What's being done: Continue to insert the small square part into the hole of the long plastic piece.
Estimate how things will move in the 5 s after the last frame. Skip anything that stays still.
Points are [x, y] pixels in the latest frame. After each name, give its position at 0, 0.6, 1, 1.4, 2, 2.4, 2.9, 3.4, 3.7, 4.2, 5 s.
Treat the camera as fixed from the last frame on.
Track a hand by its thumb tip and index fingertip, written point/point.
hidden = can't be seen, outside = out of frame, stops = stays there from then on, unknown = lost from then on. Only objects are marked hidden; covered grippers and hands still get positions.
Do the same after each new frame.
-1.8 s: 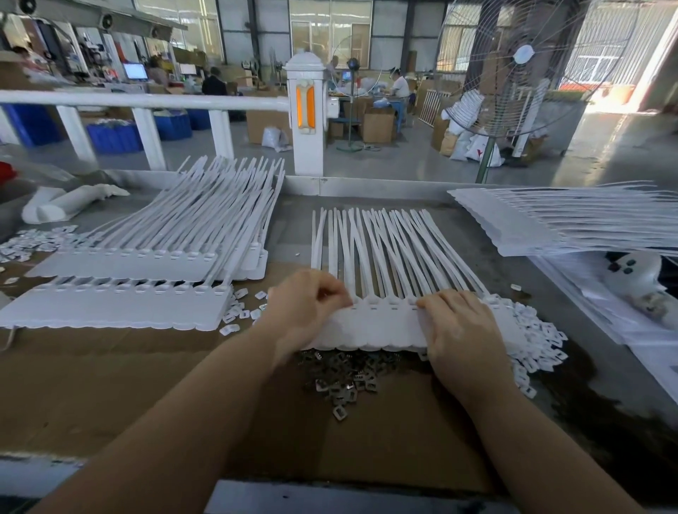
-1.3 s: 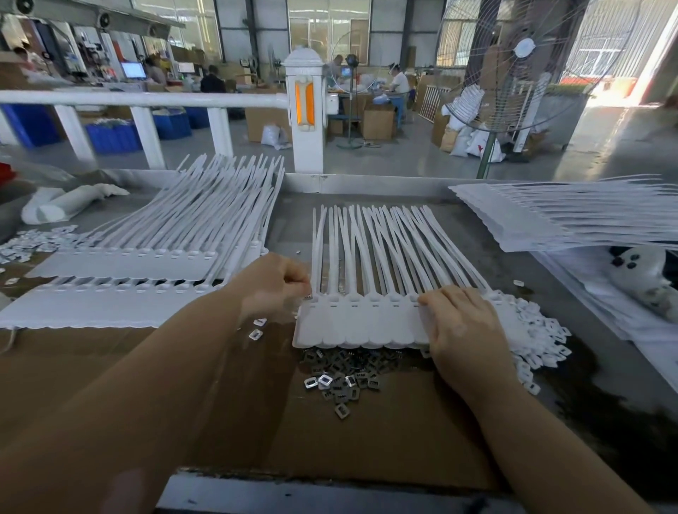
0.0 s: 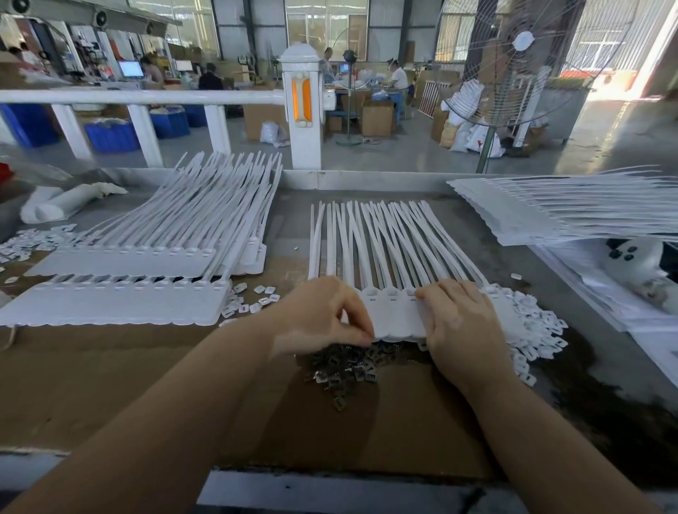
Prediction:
small square metal insert: hidden [381, 371] [340, 283] [346, 306] [349, 308] [353, 293] [338, 270] [329, 276] [330, 277] [329, 290] [330, 293]
left hand: [373, 339]/[377, 338] [385, 368]/[385, 365] [341, 280]/[341, 282] [330, 278]/[331, 278] [349, 310]/[355, 305] [354, 292]/[356, 295] [338, 268]/[340, 273] [324, 269]/[329, 271] [331, 270]/[330, 273] [331, 280]/[334, 285] [328, 285]/[332, 286]

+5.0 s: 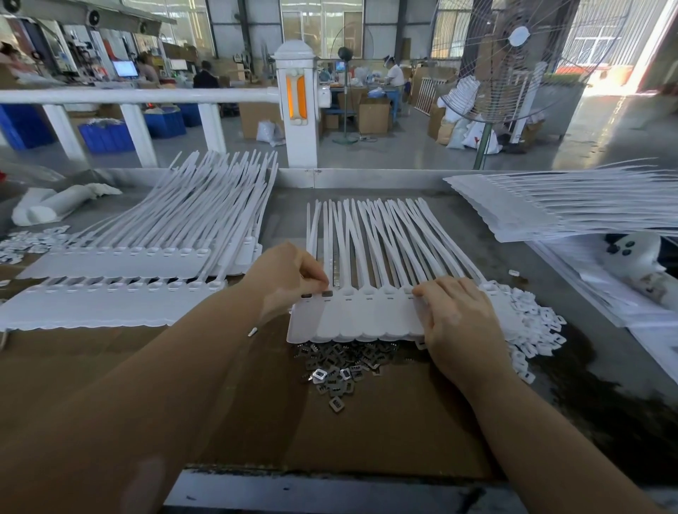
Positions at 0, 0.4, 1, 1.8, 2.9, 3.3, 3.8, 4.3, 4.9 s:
left hand: [324, 284]/[329, 285] [324, 286]/[330, 289] [385, 344]/[388, 343] [395, 342]/[395, 342] [421, 345]/[424, 343] [409, 336]/[410, 341] [345, 279]/[349, 286] [347, 277]/[350, 285] [354, 291]/[353, 291]

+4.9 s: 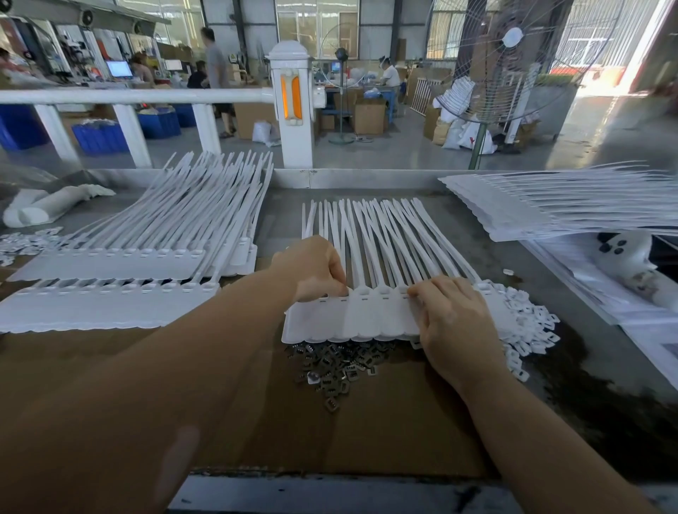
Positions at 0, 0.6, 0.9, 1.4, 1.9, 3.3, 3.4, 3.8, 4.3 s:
small square metal insert: hidden hidden [375, 360] [368, 316] [358, 296] [354, 282] [358, 276] [362, 288] [365, 292]
left hand: [349, 291]/[348, 291] [371, 327]/[370, 330] [381, 357]/[388, 348] [371, 318]/[373, 315] [356, 293]/[361, 290] [348, 281]/[350, 280] [353, 276]/[357, 276] [360, 279]/[361, 285] [368, 288]/[364, 288]

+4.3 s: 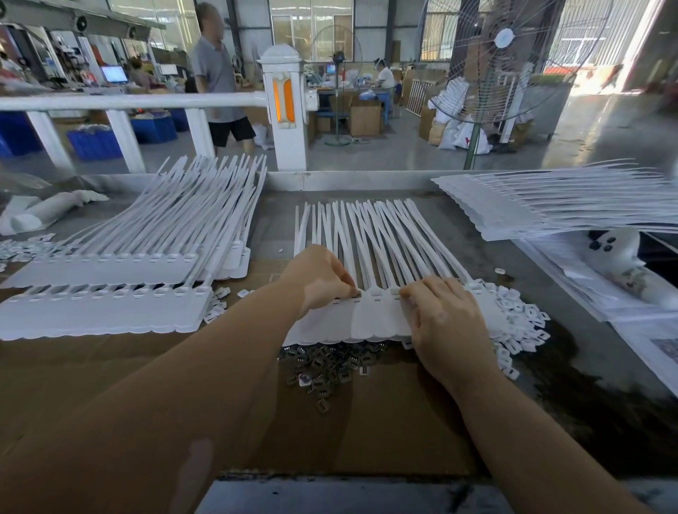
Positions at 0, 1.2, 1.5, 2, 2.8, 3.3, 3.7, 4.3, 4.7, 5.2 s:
small square metal insert: hidden hidden hidden hidden hidden [355, 357] [373, 320] [377, 282] [374, 287] [372, 291]
left hand: [360, 289]/[356, 290] [289, 264]/[292, 268] [294, 269]/[294, 271] [300, 279]/[294, 268] [302, 283]/[296, 268] stops
right hand: [414, 302]/[408, 298] [411, 298]/[405, 294] [408, 299]/[403, 294] [407, 301]/[401, 295] [356, 352]/[350, 348] [359, 354]/[361, 353] [377, 322]/[372, 320] [382, 278]/[375, 278] [377, 272]/[373, 279] [381, 271]/[371, 269]

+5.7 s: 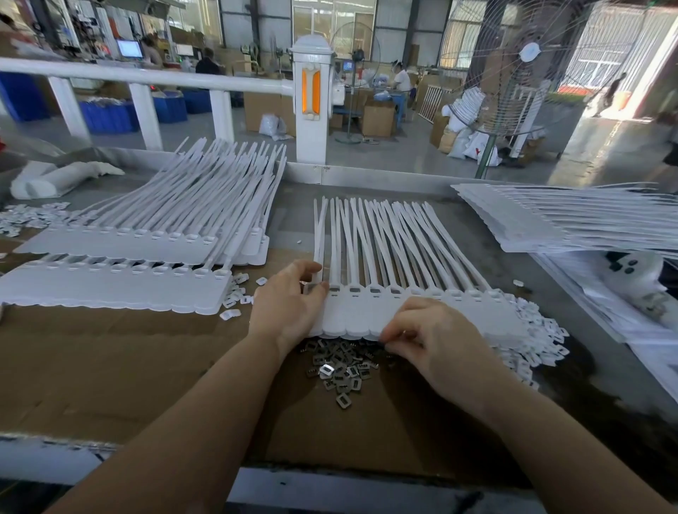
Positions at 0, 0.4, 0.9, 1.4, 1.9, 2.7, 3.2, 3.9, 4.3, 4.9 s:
small square metal insert: hidden [383, 352] [403, 327] [422, 304] [427, 289] [414, 289] stops
right hand: [382, 337]/[373, 335] [378, 347]/[369, 344] [396, 348]/[391, 351] [428, 299]/[417, 297] [433, 289]/[422, 285] [420, 284]/[408, 287] [415, 287]/[411, 283] [433, 275]/[411, 283] [406, 300]/[392, 300] [360, 344]/[351, 331]

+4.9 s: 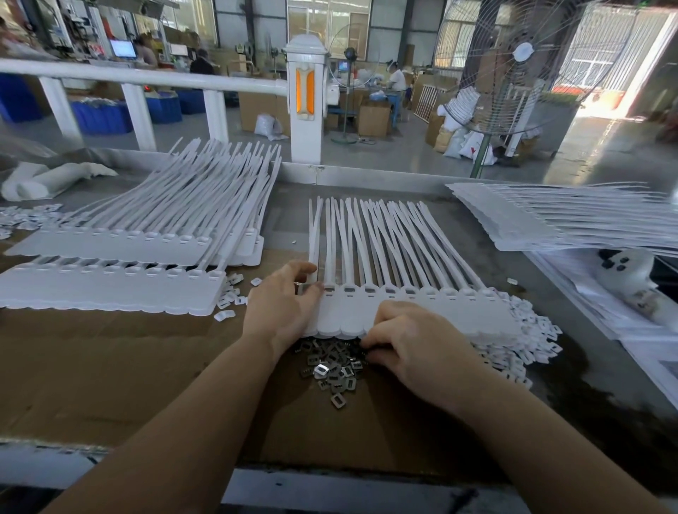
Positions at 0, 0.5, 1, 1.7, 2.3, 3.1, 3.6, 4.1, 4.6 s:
small square metal insert: hidden hidden [350, 367] [354, 354] [409, 295] [431, 288] stops
right hand: [355, 344]/[346, 331] [355, 347]/[349, 339] [342, 357]/[334, 353] [346, 338]/[349, 342] [412, 291]/[404, 287] [430, 276]/[426, 284] [437, 273]/[427, 275] [446, 278]/[424, 285] [446, 282]/[430, 281]

